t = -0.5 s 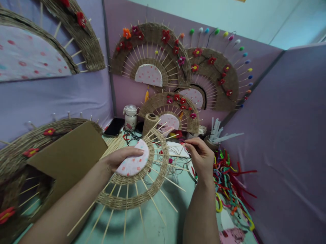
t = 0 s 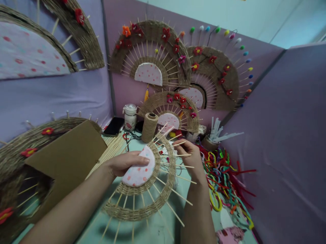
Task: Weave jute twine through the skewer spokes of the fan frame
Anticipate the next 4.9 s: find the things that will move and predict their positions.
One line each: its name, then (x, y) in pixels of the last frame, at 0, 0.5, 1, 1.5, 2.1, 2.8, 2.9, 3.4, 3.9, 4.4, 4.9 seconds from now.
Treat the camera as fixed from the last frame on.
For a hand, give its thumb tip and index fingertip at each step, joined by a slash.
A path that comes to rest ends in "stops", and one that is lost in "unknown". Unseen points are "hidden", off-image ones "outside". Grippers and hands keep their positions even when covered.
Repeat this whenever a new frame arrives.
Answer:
semicircular jute and skewer fan frame: (148, 180) (151, 179) (151, 183) (143, 192) (140, 200) (139, 204) (138, 205) (140, 206) (142, 205) (144, 211) (145, 215)
jute twine strand: (178, 161) (177, 163) (174, 166) (171, 167) (170, 169) (170, 166) (170, 167) (169, 171) (169, 167) (167, 155) (156, 158)
left hand: (150, 163)/(149, 165) (151, 166)/(150, 167) (151, 148)/(152, 157) (151, 163)/(157, 156) (148, 169)/(159, 154) (149, 177)/(161, 163) (149, 177)/(161, 163) (153, 172)/(164, 162) (156, 164)/(163, 161) (159, 170)/(168, 168) (164, 174)/(168, 179)
right hand: (176, 145)/(175, 147) (171, 146)/(169, 148) (166, 148)/(165, 152) (164, 151)/(164, 153) (162, 154)/(165, 155) (170, 146)/(169, 148) (167, 147)/(167, 148) (157, 151)/(159, 153) (162, 149)/(165, 150) (168, 144)/(168, 144) (152, 156)/(151, 156)

